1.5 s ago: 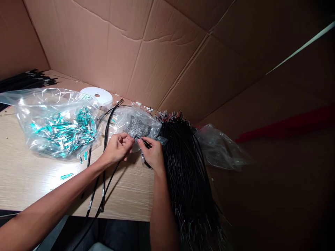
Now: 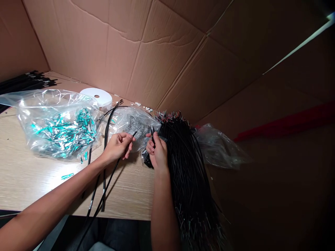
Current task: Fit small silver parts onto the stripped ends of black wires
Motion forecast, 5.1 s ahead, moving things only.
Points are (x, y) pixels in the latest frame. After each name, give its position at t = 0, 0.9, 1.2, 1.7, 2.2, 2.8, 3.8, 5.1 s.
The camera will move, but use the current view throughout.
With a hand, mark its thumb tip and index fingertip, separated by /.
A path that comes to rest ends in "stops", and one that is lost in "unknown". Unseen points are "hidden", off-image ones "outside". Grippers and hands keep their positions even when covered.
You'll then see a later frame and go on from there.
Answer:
black wire with stripped ends: (107, 190) (107, 189) (107, 188) (102, 189) (101, 189) (99, 189) (97, 189) (101, 188)
small black snips: (153, 137) (150, 139) (146, 140) (146, 141) (147, 140) (146, 143) (145, 142) hidden
right hand: (155, 131)/(147, 136) (147, 135)/(144, 138) (140, 138)/(139, 137) (140, 138)/(138, 139) (141, 138)/(141, 138) (139, 139)/(137, 142) (139, 138)/(136, 141) unknown

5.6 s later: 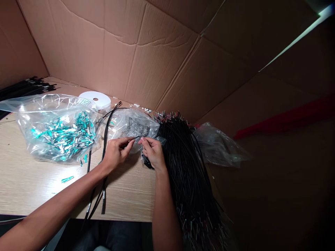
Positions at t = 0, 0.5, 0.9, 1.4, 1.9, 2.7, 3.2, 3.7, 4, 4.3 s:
small black snips: hidden (148, 143) (145, 143) (145, 142) (144, 141) (150, 138) (149, 136) (148, 143) stops
left hand: (135, 142)/(137, 141) (135, 142)/(135, 139) (130, 143)/(134, 141) (139, 142)/(135, 153) (136, 141)/(132, 149) (141, 144)/(140, 151) (139, 143)/(139, 150) (136, 143)/(136, 149) (136, 144)/(135, 149) (135, 144)/(136, 142)

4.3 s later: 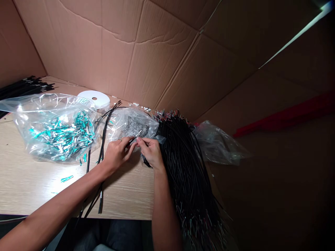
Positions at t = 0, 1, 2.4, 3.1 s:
small black snips: (146, 143) (149, 139) stops
left hand: (134, 143)/(135, 141) (135, 139)/(129, 149) (136, 147)/(137, 149) (138, 142)/(134, 150)
right hand: (137, 138)/(137, 148) (146, 135)/(142, 144) (139, 136)/(142, 141) (142, 134)/(145, 139)

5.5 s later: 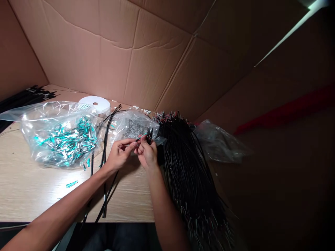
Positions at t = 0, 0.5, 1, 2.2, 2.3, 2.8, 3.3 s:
black wire with stripped ends: (109, 192) (109, 190) (109, 194) (107, 194) (108, 194) (107, 194) (101, 193)
small black snips: (150, 136) (150, 138) (151, 139) (148, 143) (146, 143) (146, 143) hidden
left hand: (140, 143)/(141, 145) (138, 143)/(138, 146) (137, 145)/(139, 135) (135, 138)/(132, 141) (135, 139)/(132, 142) (136, 141)/(135, 143) (137, 144)/(135, 150)

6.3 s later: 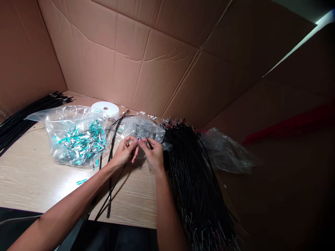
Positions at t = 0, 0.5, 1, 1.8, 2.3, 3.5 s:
black wire with stripped ends: (111, 192) (103, 193) (135, 196) (158, 101) hidden hidden
small black snips: (149, 143) (155, 144) (211, 134) (235, 234) (250, 229) hidden
left hand: (140, 139)/(138, 142) (148, 150)/(140, 155) (147, 154)/(145, 159) (160, 127)/(159, 121) (114, 169)/(113, 164) (118, 219)/(116, 222)
right hand: (140, 140)/(141, 143) (148, 140)/(147, 143) (204, 121)/(194, 127) (217, 223)/(201, 210) (235, 213)/(229, 213) unknown

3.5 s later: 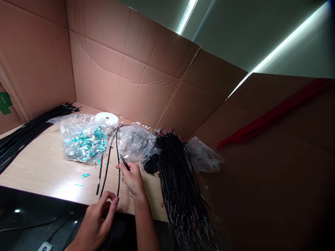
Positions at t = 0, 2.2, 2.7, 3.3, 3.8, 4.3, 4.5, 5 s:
small black snips: hidden hidden hidden (145, 144) (152, 146) (148, 143) stops
black wire with stripped ends: (119, 174) (128, 191) (126, 193) (126, 192) (128, 186) stops
left hand: (117, 198)/(115, 203) (142, 156)/(138, 162) (138, 149)/(137, 155) (136, 148)/(136, 153) (139, 144)/(137, 150) (142, 147)/(139, 155) stops

